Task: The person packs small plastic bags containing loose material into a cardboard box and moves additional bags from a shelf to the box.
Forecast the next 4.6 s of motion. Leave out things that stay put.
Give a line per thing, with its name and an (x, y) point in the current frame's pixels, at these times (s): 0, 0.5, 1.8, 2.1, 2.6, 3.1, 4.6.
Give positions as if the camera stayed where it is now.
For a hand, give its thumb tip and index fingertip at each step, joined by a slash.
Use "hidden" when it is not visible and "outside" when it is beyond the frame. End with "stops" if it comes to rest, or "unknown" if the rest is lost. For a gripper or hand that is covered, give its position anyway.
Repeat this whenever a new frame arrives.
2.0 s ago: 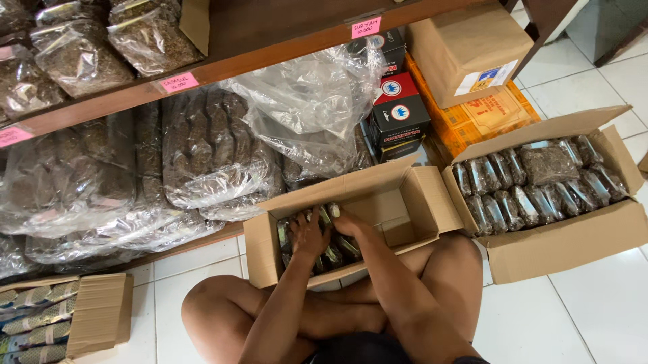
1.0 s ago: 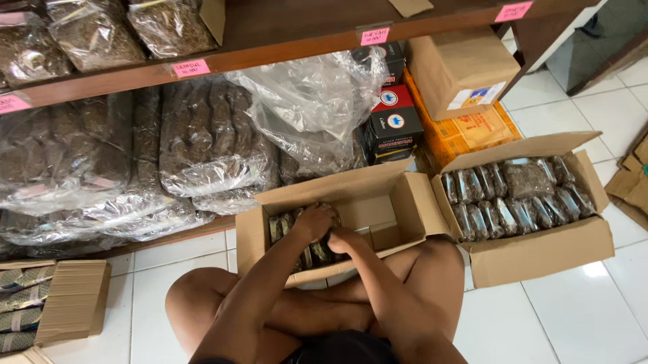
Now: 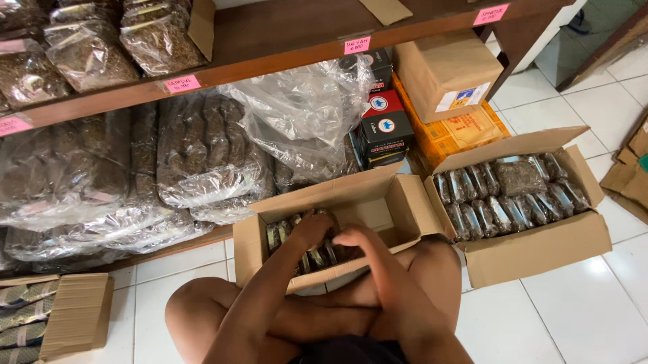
left hand: (324, 236)/(333, 224) (323, 250)/(328, 239) (339, 243)/(337, 244) (341, 273)/(338, 265) (350, 251)/(343, 239) (361, 129)/(361, 115) outside
right hand: (326, 245)/(341, 236) (352, 250)/(354, 245) (324, 216)/(334, 213) (372, 239)/(386, 247) (376, 235)/(378, 240) (443, 106)/(452, 98) outside

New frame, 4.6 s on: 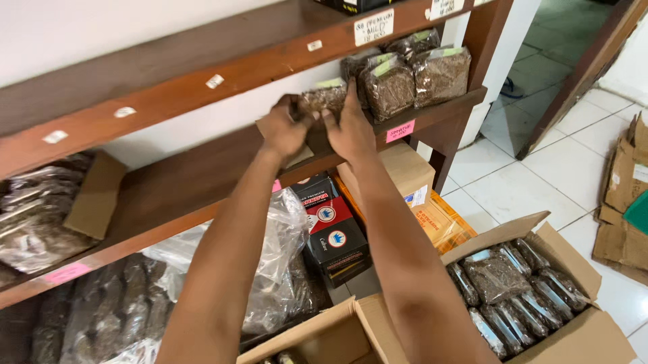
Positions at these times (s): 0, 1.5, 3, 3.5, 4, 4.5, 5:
small clear bag of brown material with green label: (323, 99) outside outside outside outside outside outside
left hand: (314, 112)/(305, 104) outside outside outside outside outside outside
right hand: (325, 112)/(354, 82) outside outside outside outside outside outside

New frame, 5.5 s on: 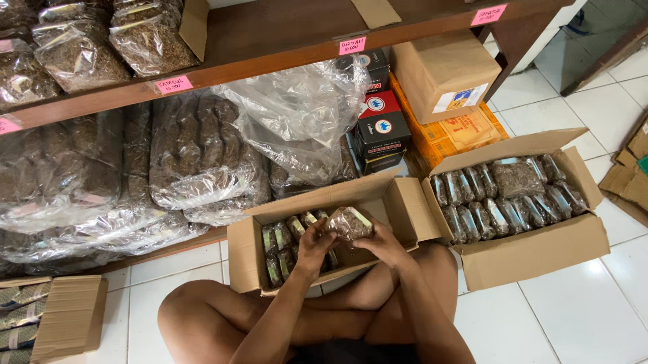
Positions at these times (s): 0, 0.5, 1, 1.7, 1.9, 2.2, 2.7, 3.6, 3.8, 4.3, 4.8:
small clear bag of brown material with green label: (347, 223) (358, 225) (350, 245) (352, 248) (346, 248) (343, 252) (342, 252) (338, 254) (336, 256) hidden hidden
left hand: (335, 233)/(326, 220) (336, 236)/(335, 222) (338, 229)/(336, 231) (331, 231)/(332, 229) (332, 226)/(334, 227) (334, 226)/(335, 224) (334, 233)/(331, 226) (342, 232)/(342, 226) (341, 234)/(341, 231) (341, 237)/(333, 243) (338, 247)/(333, 242)
right hand: (350, 241)/(356, 211) (354, 235)/(359, 215) (345, 243)/(345, 220) (345, 242)/(351, 227) (339, 243)/(346, 244) (334, 244)/(342, 242) (337, 237)/(346, 236) (334, 256)/(340, 248) (340, 262)/(339, 251) (343, 254)/(347, 251) (341, 255)/(348, 253)

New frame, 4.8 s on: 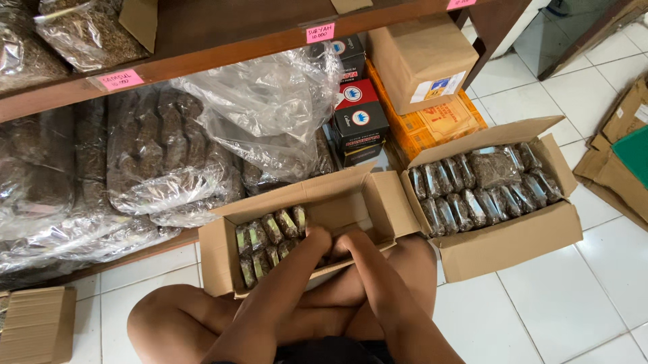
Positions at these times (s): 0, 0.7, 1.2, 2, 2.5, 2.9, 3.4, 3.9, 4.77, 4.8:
left hand: (329, 245)/(323, 240) (325, 254)/(321, 253) (320, 250)/(316, 251) (316, 245)/(313, 233) (324, 245)/(326, 228) (347, 264)/(338, 247) (342, 256)/(336, 236) (361, 154)/(365, 161) outside outside
right hand: (332, 257)/(339, 254) (342, 248)/(344, 240) (338, 246)/(342, 230) (332, 248)/(338, 227) (334, 250)/(339, 227) (341, 240)/(337, 232) (342, 236)/(345, 224) (353, 204)/(356, 198) outside outside

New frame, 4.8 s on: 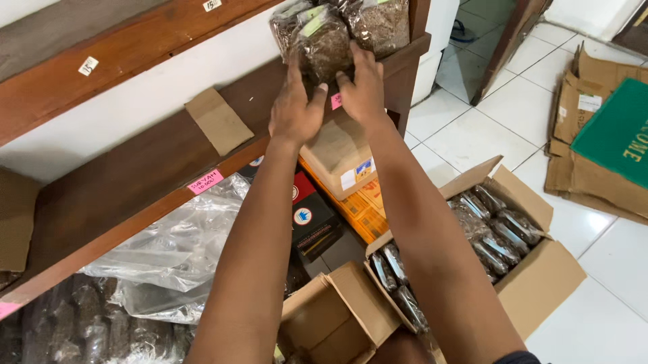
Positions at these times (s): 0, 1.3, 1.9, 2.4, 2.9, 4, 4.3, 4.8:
small clear bag of brown material with green label: (326, 45) (317, 299) outside outside outside (286, 342) (288, 332) (286, 330)
left hand: (324, 84)/(293, 49) (297, 291)/(298, 271) outside/(267, 358) outside/(254, 355) outside outside/(260, 356) outside/(282, 356) outside
right hand: (341, 71)/(354, 40) (320, 307)/(325, 268) outside/(305, 348) outside outside (295, 341)/(300, 326) (295, 335)/(302, 326) (297, 338)/(301, 333)

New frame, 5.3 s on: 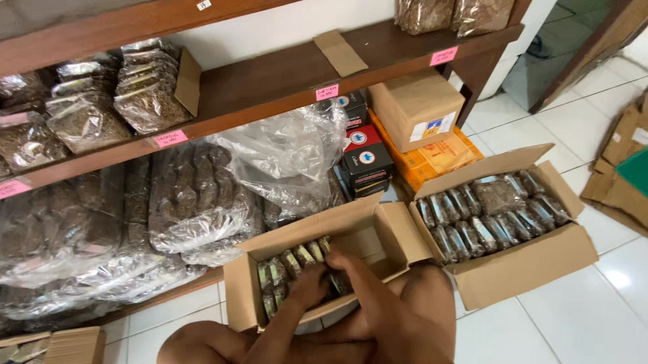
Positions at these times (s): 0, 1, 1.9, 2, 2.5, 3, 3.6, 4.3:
small clear bag of brown material with green label: (326, 248) hidden hidden hidden hidden (352, 239) hidden hidden
small clear bag of brown material with green label: (428, 15) (428, 15) (428, 15) (428, 15) (428, 15) (428, 15) (432, 3) outside
left hand: (325, 281)/(331, 269) (333, 255)/(331, 256) (333, 262)/(329, 264) (332, 265)/(330, 265) (340, 265)/(349, 259) (385, 146)/(386, 136) (422, 16)/(419, 6) outside/(412, 8)
right hand: (327, 257)/(328, 242) (341, 258)/(341, 255) (340, 282)/(344, 282) (339, 285)/(349, 285) (351, 269)/(352, 270) (404, 148)/(391, 141) (443, 15)/outside (429, 11)/outside

